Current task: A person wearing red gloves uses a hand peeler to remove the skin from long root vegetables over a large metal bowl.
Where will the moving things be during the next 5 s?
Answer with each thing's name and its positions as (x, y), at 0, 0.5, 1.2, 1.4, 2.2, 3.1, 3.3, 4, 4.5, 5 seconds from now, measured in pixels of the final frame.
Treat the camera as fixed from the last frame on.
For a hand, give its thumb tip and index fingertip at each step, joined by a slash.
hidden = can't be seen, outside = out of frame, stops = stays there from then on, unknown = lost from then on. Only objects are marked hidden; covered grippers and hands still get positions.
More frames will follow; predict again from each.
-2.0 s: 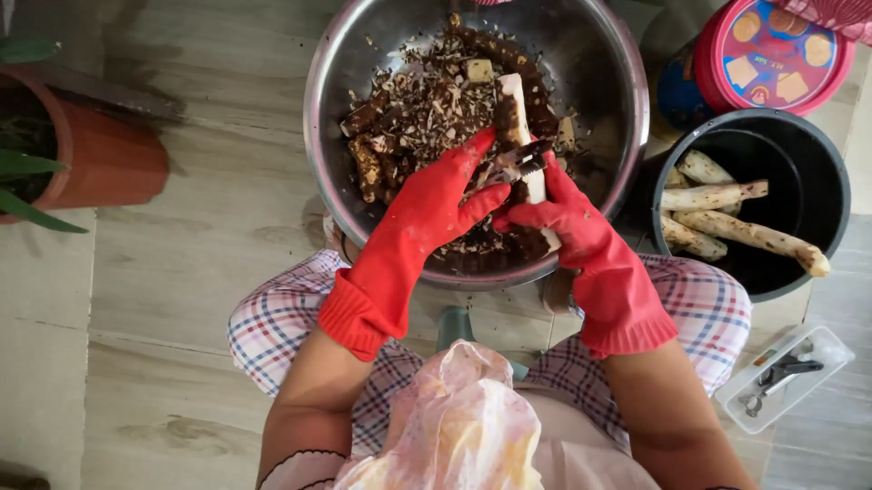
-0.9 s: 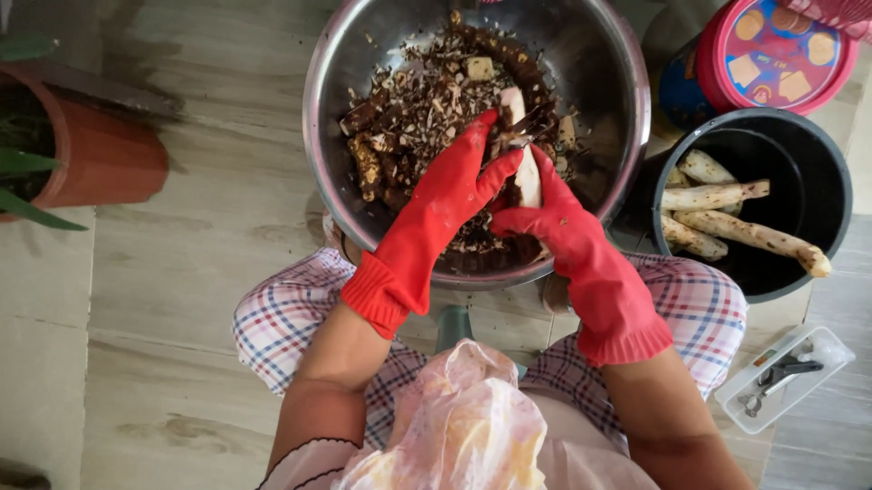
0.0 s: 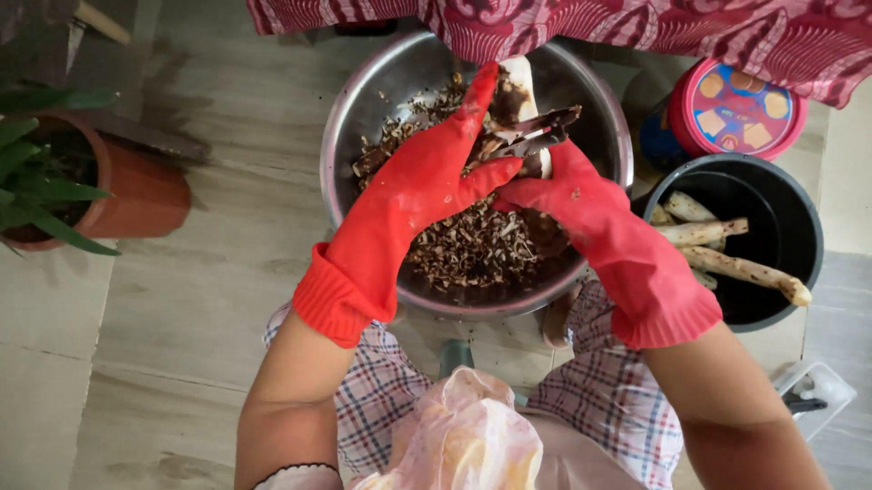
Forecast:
partly peeled brown root vegetable: (531, 152) (509, 145) (517, 135) (524, 137) (522, 146) (515, 155) (512, 157) (534, 138) stops
metal hand peeler with yellow handle: (515, 140) (492, 91) (492, 87) (502, 107) (496, 122) (484, 104) (477, 86) (508, 120) (523, 105) (503, 122)
left hand: (512, 164)/(488, 66) (505, 108)/(475, 52) (516, 92)/(489, 63) (500, 112)/(477, 46) (499, 138)/(474, 59) (493, 118)/(480, 69) (487, 99)/(483, 80) (510, 139)/(492, 69) (521, 117)/(512, 82) (503, 143)/(475, 62)
right hand: (507, 200)/(518, 157) (497, 182)/(497, 145) (500, 179)/(508, 123) (494, 171)/(497, 135) (505, 187)/(498, 155) (494, 187)/(486, 151) (490, 193)/(487, 153) (517, 160)/(510, 138) (515, 161)/(509, 127) (532, 167)/(519, 156)

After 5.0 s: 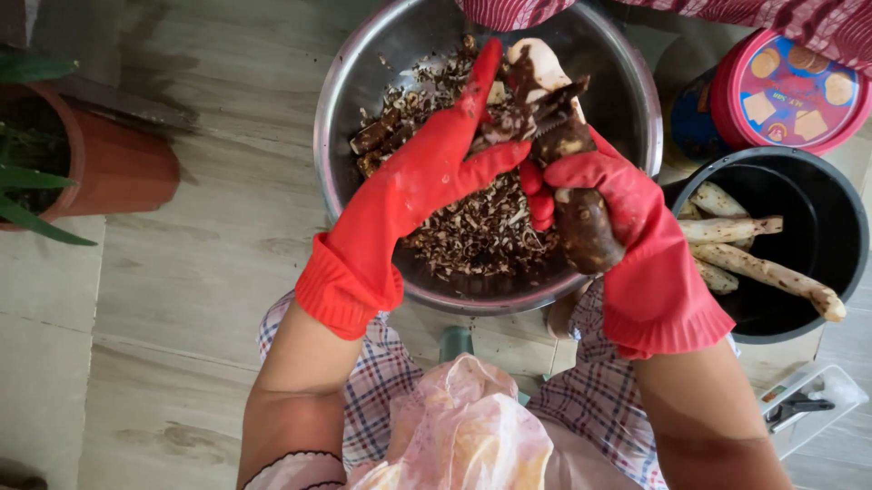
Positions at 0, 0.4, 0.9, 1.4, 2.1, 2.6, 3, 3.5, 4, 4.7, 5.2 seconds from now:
partly peeled brown root vegetable: (564, 148) (551, 163) (552, 163) (553, 164) (567, 155) (556, 171) (556, 172) (555, 173) (568, 155) (550, 176) (555, 178)
metal hand peeler with yellow handle: (520, 120) (514, 116) (505, 123) (502, 102) (528, 128) (516, 119) (508, 120) (510, 95) (527, 134) (508, 104) (507, 109)
left hand: (519, 147)/(490, 43) (517, 145)/(494, 39) (506, 148)/(489, 52) (512, 122)/(508, 44) (533, 148)/(511, 54) (518, 137)/(502, 47) (513, 142)/(501, 49) (511, 118)/(514, 42) (529, 159)/(509, 57) (516, 125)/(511, 50) (514, 133)/(513, 54)
right hand: (552, 180)/(537, 163) (538, 193)/(525, 174) (540, 199)/(520, 167) (539, 196)/(519, 155) (574, 96)/(529, 154) (559, 124)/(520, 149) (561, 128)/(520, 143) (565, 127)/(514, 160) (567, 103)/(530, 135) (555, 143)/(540, 102) (563, 144)/(539, 99)

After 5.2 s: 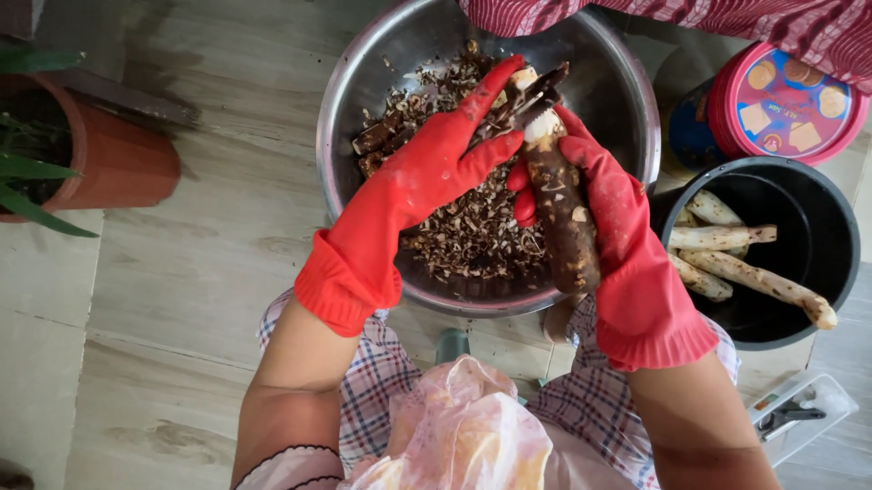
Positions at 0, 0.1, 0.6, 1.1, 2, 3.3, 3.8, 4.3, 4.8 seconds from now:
partly peeled brown root vegetable: (556, 181) (557, 180) (560, 186) (549, 180) (548, 182) (560, 192) (559, 199) (571, 174) (565, 174)
metal hand peeler with yellow handle: (511, 112) (512, 104) (521, 104) (493, 94) (537, 114) (511, 112) (509, 118) (540, 153) (541, 122)
left hand: (518, 135)/(519, 58) (516, 128)/(520, 53) (522, 127)/(526, 56) (505, 87)/(527, 50) (545, 141)/(515, 62) (521, 133)/(534, 66) (515, 143)/(527, 75) (542, 179)/(524, 88) (547, 140)/(528, 67)
right hand: (564, 147)/(542, 104) (563, 143)/(530, 109) (554, 141)/(525, 162) (572, 127)/(514, 151) (567, 124)/(520, 169) (556, 138)/(521, 162) (550, 141)/(522, 167) (575, 126)/(556, 101) (578, 120)/(545, 155)

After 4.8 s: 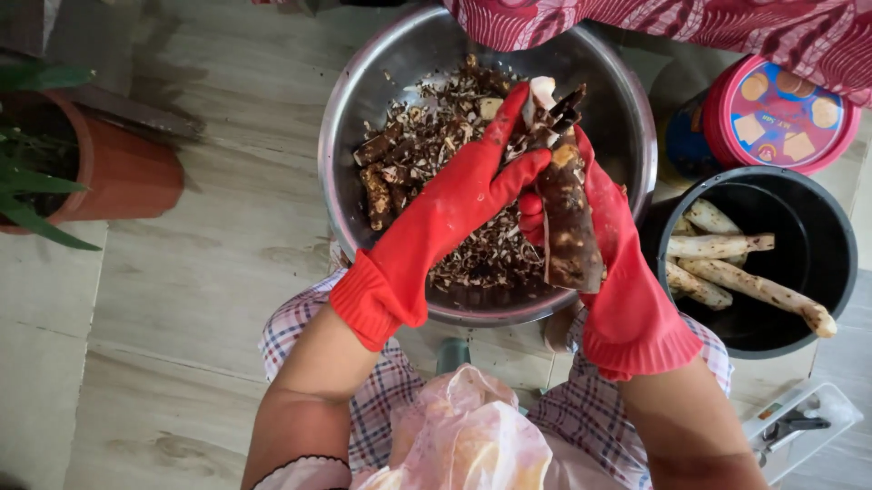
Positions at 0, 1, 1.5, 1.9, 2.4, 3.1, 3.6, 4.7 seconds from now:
partly peeled brown root vegetable: (563, 186) (554, 196) (566, 198) (592, 170) (568, 184) (570, 189) (572, 188) (553, 196)
metal hand peeler with yellow handle: (538, 136) (524, 122) (509, 104) (548, 184) (549, 157) (526, 164) (523, 155) (504, 102)
left hand: (544, 154)/(525, 83) (538, 129)/(533, 75) (523, 116)/(506, 53) (536, 207)/(538, 117) (556, 183)/(522, 101) (540, 182)/(534, 96) (536, 178)/(527, 91) (514, 119)/(504, 52)
right hand: (574, 134)/(543, 168) (572, 127)/(522, 179) (575, 157)/(538, 159) (611, 108)/(533, 95) (586, 136)/(538, 151) (582, 135)/(544, 166) (587, 146)/(535, 176) (561, 139)/(509, 185)

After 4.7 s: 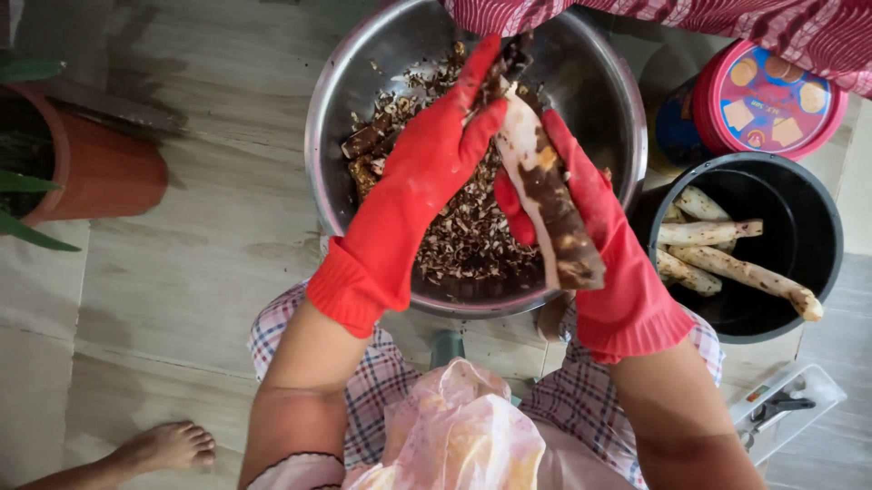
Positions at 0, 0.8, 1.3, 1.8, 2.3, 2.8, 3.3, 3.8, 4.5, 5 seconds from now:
partly peeled brown root vegetable: (542, 184) (548, 169) (539, 168) (540, 167) (545, 161) (547, 147) (563, 122) (520, 130) (507, 137) (510, 126)
metal hand peeler with yellow handle: (490, 88) (532, 148) (532, 134) (533, 116) (539, 139) (482, 85) (463, 95) (462, 64) (459, 78) (470, 81)
left hand: (502, 105)/(489, 36) (538, 174)/(522, 80) (536, 139)/(527, 75) (544, 131)/(519, 74) (533, 160)/(532, 87) (498, 91)/(484, 112) (461, 115)/(447, 100) (458, 86)/(450, 72) (492, 95)/(428, 62) (514, 130)/(447, 70)
right hand: (549, 125)/(498, 174) (558, 135)/(538, 152) (568, 124)/(526, 138) (561, 103)/(527, 136) (566, 107)/(551, 101) (572, 105)/(537, 117) (589, 105)/(545, 103) (523, 150)/(519, 102) (489, 176)/(509, 102) (487, 173)/(505, 96)

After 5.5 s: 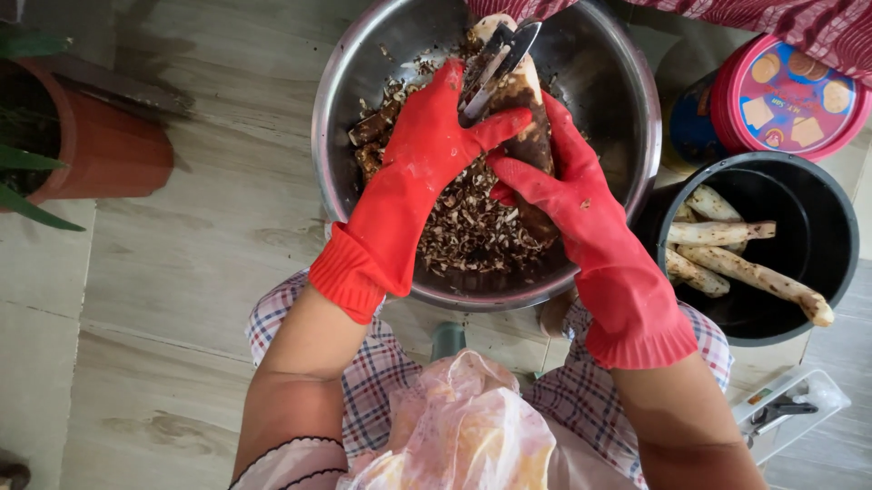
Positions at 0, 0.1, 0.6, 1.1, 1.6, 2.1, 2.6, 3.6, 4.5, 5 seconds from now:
metal hand peeler with yellow handle: (486, 82) (486, 83) (491, 93) (497, 93) (496, 103) (500, 102) (513, 140) (500, 79) (524, 82) (529, 113)
left hand: (525, 118)/(485, 72) (522, 116)/(486, 91) (528, 135)/(461, 73) (529, 128)/(482, 98) (526, 119)/(495, 112) (528, 129)/(506, 113) (530, 145)/(507, 163) (497, 96)/(502, 120) (510, 95)/(507, 97) (527, 117)/(515, 120)
right hand: (497, 163)/(517, 92) (497, 163)/(517, 93) (509, 162)/(526, 93) (502, 161)/(518, 96) (507, 158)/(529, 93) (500, 161)/(515, 100) (502, 169)/(528, 99) (575, 109)/(520, 115) (559, 104)/(509, 138) (563, 96)/(516, 154)

